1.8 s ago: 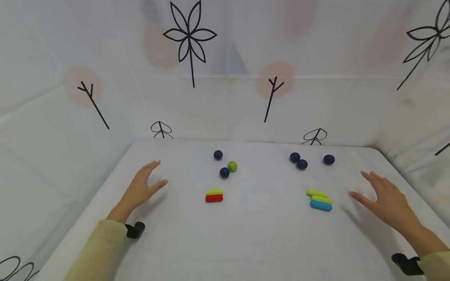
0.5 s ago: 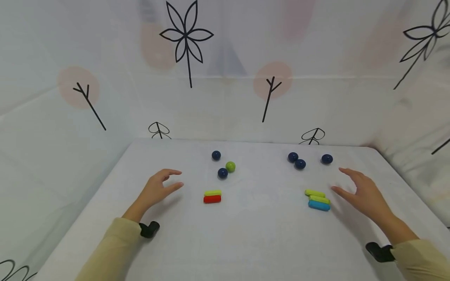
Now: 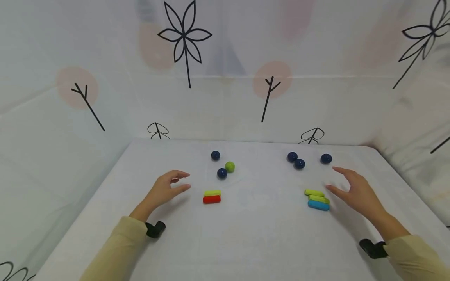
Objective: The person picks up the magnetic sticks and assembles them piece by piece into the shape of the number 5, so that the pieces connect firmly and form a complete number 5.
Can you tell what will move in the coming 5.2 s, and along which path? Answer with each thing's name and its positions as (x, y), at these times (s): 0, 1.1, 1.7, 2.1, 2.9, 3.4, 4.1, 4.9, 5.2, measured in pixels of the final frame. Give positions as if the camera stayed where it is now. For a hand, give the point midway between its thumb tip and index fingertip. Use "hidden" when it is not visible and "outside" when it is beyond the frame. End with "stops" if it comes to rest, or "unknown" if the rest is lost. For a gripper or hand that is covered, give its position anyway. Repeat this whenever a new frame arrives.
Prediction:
yellow-green magnetic stick: (212, 193) (212, 193) (212, 193) (214, 193) (215, 192) (216, 193) (226, 193) (249, 195) (252, 195)
left hand: (195, 182) (211, 188) (216, 193) (217, 194) (219, 191) (221, 193) (231, 192) (253, 195) (258, 195)
right hand: (338, 179) (326, 176) (321, 174) (318, 172) (312, 166) (310, 164) stops

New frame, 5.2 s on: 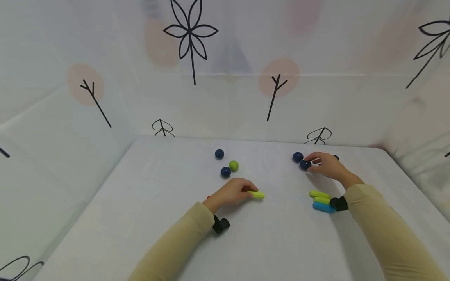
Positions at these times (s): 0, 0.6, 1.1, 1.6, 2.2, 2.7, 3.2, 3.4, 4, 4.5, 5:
dark blue magnetic ball: (305, 165) (304, 167) (302, 170) (293, 177) (285, 184) (279, 191) (275, 197) (273, 198) stops
left hand: (261, 194) (262, 196) (262, 195) (261, 195) (261, 194) (261, 194) (262, 194) (262, 195) (262, 195) (256, 188) (243, 181)
right hand: (314, 166) (312, 168) (309, 172) (300, 178) (292, 185) (287, 192) (283, 197) (280, 198) stops

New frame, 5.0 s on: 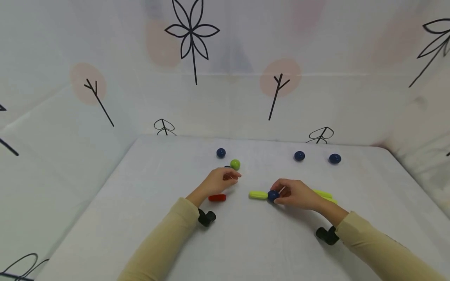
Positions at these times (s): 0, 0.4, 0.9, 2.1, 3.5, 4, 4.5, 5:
dark blue magnetic ball: (227, 168) (227, 168) (227, 168) (228, 171) (233, 181) (238, 186) (242, 192) (244, 193)
left hand: (245, 180) (239, 176) (232, 172) (235, 170) (240, 180) (245, 186) (249, 192) (251, 193)

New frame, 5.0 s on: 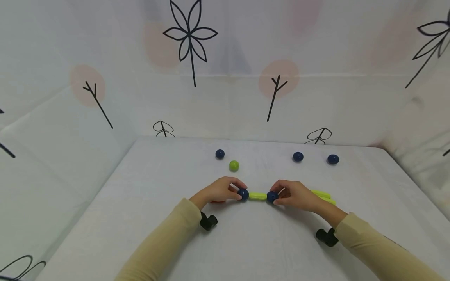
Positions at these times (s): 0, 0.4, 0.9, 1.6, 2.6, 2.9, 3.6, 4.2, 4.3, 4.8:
red magnetic stick: (217, 202) (217, 202) (217, 202) (218, 199) (223, 200) (227, 203) (233, 207) (238, 208) (238, 208) (243, 208)
left hand: (250, 194) (243, 190) (230, 194) (227, 200) (234, 198) (236, 199) (241, 201) (246, 199) (247, 199) (251, 197)

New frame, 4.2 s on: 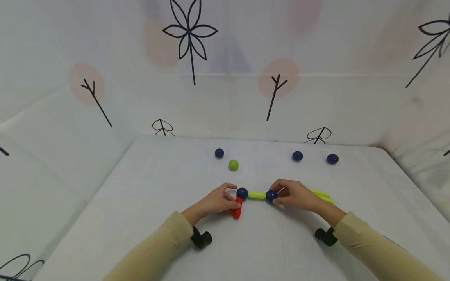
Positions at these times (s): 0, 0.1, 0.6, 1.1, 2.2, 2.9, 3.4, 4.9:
dark blue magnetic ball: (297, 156) (297, 156) (297, 156) (297, 156) (297, 156) (297, 156) (297, 156) (293, 169)
right hand: (279, 198) (279, 198) (278, 197) (281, 193) (300, 177) (307, 161) (308, 156) (299, 169)

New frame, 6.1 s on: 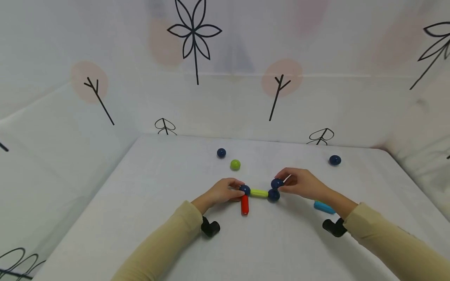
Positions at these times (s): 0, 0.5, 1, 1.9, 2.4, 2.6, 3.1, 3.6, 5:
dark blue magnetic ball: (277, 184) (265, 197) (255, 209) (247, 218) stops
right hand: (284, 186) (272, 198) (261, 211) (255, 220) (270, 211) (276, 210) (292, 208) (305, 207) (329, 212)

